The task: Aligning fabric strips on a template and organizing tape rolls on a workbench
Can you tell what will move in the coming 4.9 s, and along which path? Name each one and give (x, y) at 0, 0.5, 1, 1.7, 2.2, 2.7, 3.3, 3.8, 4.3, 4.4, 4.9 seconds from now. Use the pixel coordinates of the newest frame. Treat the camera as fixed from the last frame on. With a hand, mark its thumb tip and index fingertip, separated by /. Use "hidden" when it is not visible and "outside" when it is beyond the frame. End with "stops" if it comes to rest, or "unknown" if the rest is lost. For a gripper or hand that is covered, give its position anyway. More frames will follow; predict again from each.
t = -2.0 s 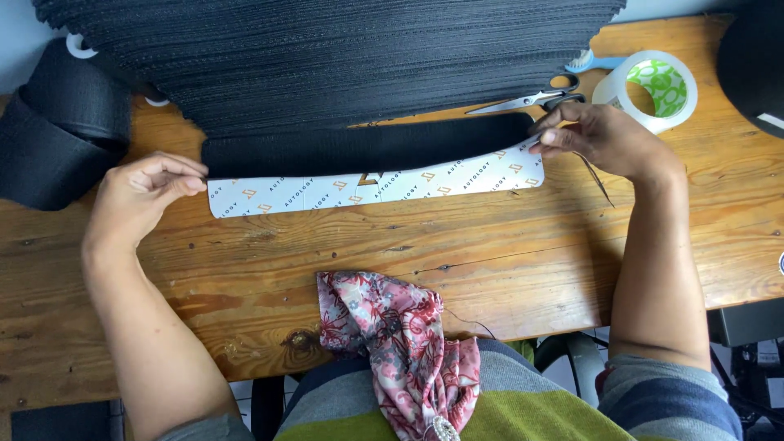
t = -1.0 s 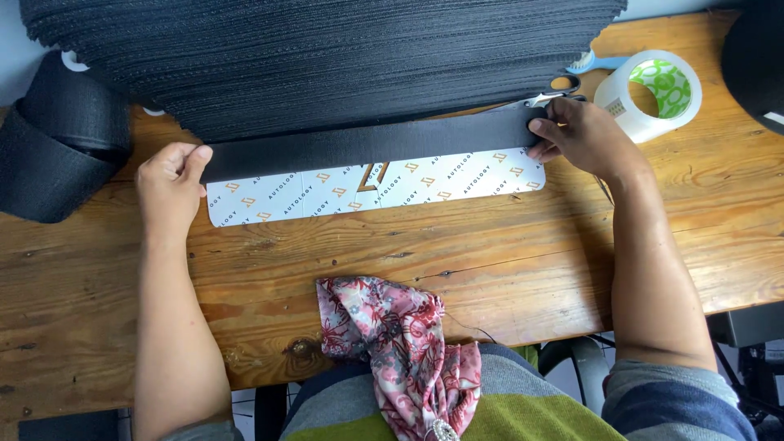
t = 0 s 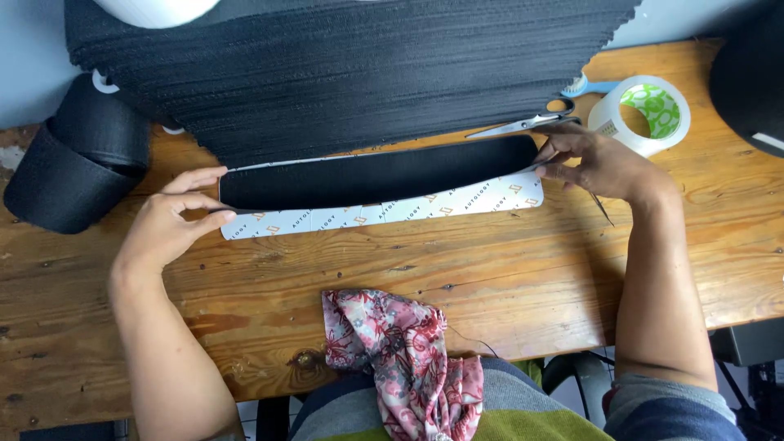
left hand: (230, 218)/(231, 215) (229, 211)/(231, 197) (231, 200)/(226, 187) (229, 201)/(225, 170) (243, 209)/(240, 196) (257, 199)/(249, 193) (269, 200)/(263, 194) (266, 234)/(263, 162) (276, 245)/(265, 167) (277, 243)/(265, 171) (266, 213)/(254, 181)
right hand: (541, 173)/(537, 172) (542, 170)/(535, 146) (536, 157)/(536, 149) (538, 160)/(528, 131) (524, 173)/(518, 160) (520, 169)/(525, 159) (517, 166)/(518, 157) (510, 188)/(502, 151) (488, 216)/(484, 154) (490, 208)/(484, 151) (498, 186)/(497, 145)

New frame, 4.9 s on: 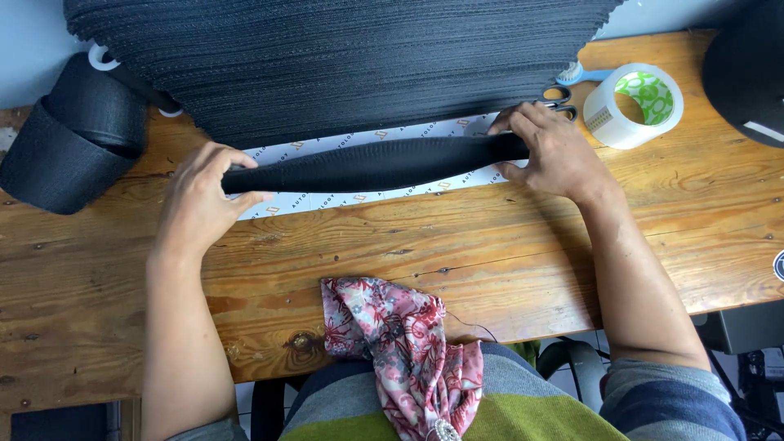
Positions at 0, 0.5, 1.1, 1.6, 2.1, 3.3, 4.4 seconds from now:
black fabric strip: (375, 165) (380, 161) (384, 165) (388, 170) (389, 171) (393, 169) (384, 158)
left hand: (266, 197)/(254, 164) (268, 179)/(262, 173) (291, 189)/(291, 157) (354, 181)/(359, 159) (374, 176)/(369, 165) (327, 182)/(320, 169) (283, 219)/(264, 141)
right hand: (497, 173)/(496, 132) (501, 148)/(502, 140) (463, 159)/(466, 153) (442, 184)/(450, 154) (433, 167)/(438, 161) (448, 157)/(452, 156) (491, 187)/(488, 110)

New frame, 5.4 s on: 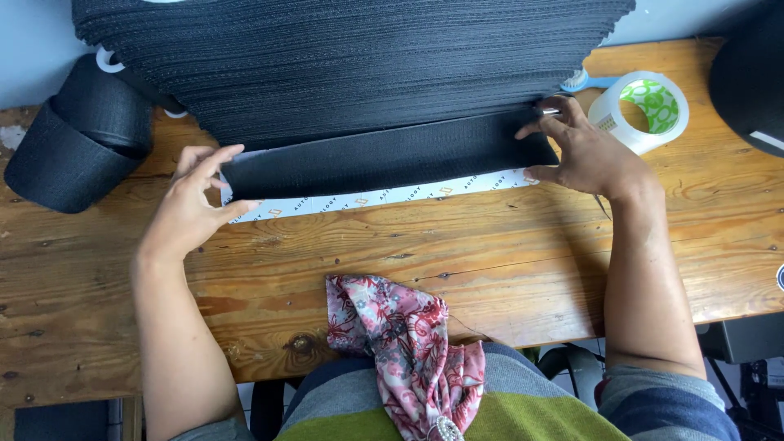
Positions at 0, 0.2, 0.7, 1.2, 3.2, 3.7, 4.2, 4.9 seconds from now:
wide white roll: hidden hidden hidden hidden outside outside outside (520, 247)
left hand: (253, 208)/(241, 148) (248, 192)/(249, 177) (244, 184)/(240, 181) (248, 193)/(240, 153) (334, 243)/(315, 166) (401, 324)/(411, 307) (331, 212)/(328, 177) (334, 209)/(331, 174)
right hand: (528, 177)/(518, 138) (522, 175)/(516, 137) (525, 177)/(516, 124) (533, 150)/(532, 135) unknown

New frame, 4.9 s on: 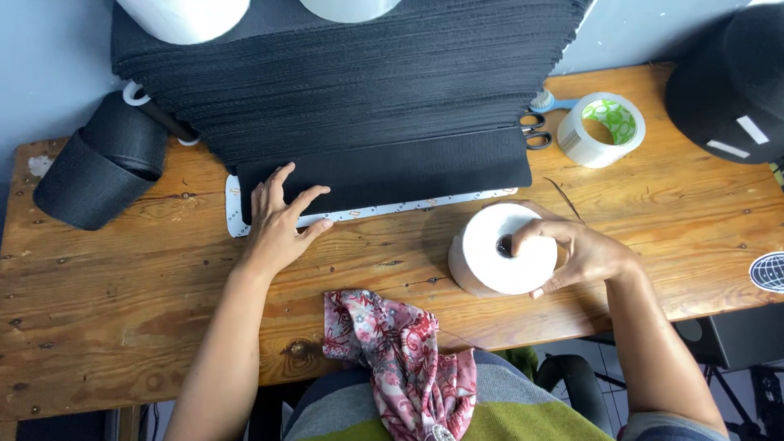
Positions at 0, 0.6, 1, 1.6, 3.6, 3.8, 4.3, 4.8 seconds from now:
clear tape roll with green core: (349, 7) (349, 7) (349, 7) (349, 7) (368, 24) (395, 175) (382, 242) (381, 241)
left hand: (329, 221)/(326, 189) (330, 221)/(325, 189) (334, 193)/(318, 147) (427, 326)/(446, 274) (395, 74)/outside (405, 236)/(372, 202) (392, 286)/(377, 228) (394, 285)/(378, 218)
right hand: (535, 298)/(517, 252) (465, 179)/(462, 164) (448, 201)/(447, 176) (449, 193)/(449, 171) (446, 179)/(452, 168) stops

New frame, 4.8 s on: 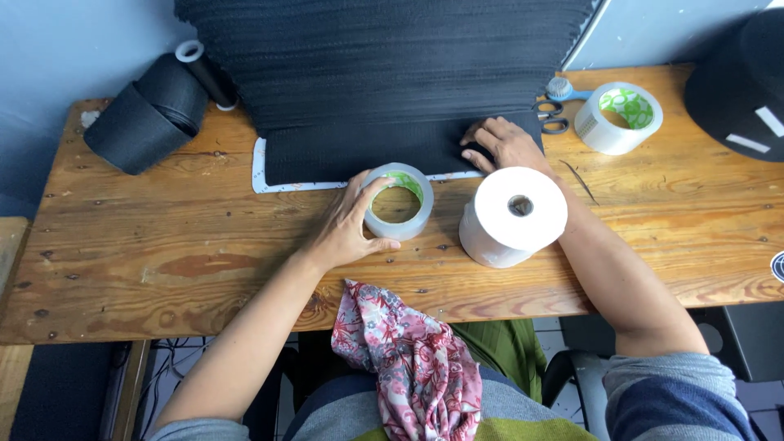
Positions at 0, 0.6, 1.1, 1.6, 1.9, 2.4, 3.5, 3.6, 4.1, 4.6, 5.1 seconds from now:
tall white roll: outside outside outside outside outside outside outside outside outside (175, 106) (191, 174)
left hand: (404, 247)/(395, 177) (388, 219)/(355, 142) outside outside outside outside outside outside (152, 30)/outside (218, 156)/(115, 119) (226, 215)/(145, 186)
right hand: (457, 152)/(469, 144) (460, 152)/(471, 144) (466, 151)/(466, 142) (471, 139)/(470, 126) (493, 119)/(493, 107) outside outside stops

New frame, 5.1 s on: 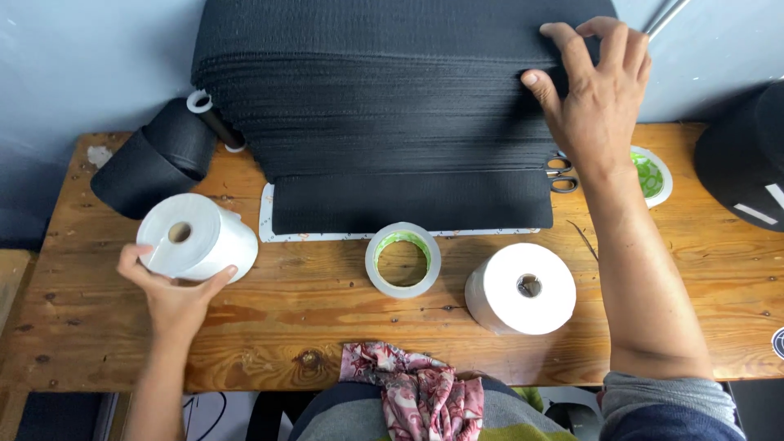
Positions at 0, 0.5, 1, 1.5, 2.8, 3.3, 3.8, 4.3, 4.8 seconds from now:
tall stack of black fabric strips: (399, 83) (399, 83) (409, 81) (407, 82) (415, 77) (415, 83) (416, 80) (413, 80) (409, 77)
left hand: (231, 272)/(150, 249) (205, 13)/outside (251, 37)/(200, 13) (253, 39)/(243, 24) (240, 35)/(239, 14) (241, 39)/(228, 15) (237, 36)/(229, 9) (236, 35)/(223, 5) (195, 10)/outside
right hand: (522, 71)/(551, 23) (531, 66)/(553, 20) (588, 30)/(599, 5) (594, 30)/(587, 30) (612, 35)/(601, 20) (604, 43)/(595, 32) (605, 42)/(612, 9) (608, 42)/(613, 10) (622, 25)/outside

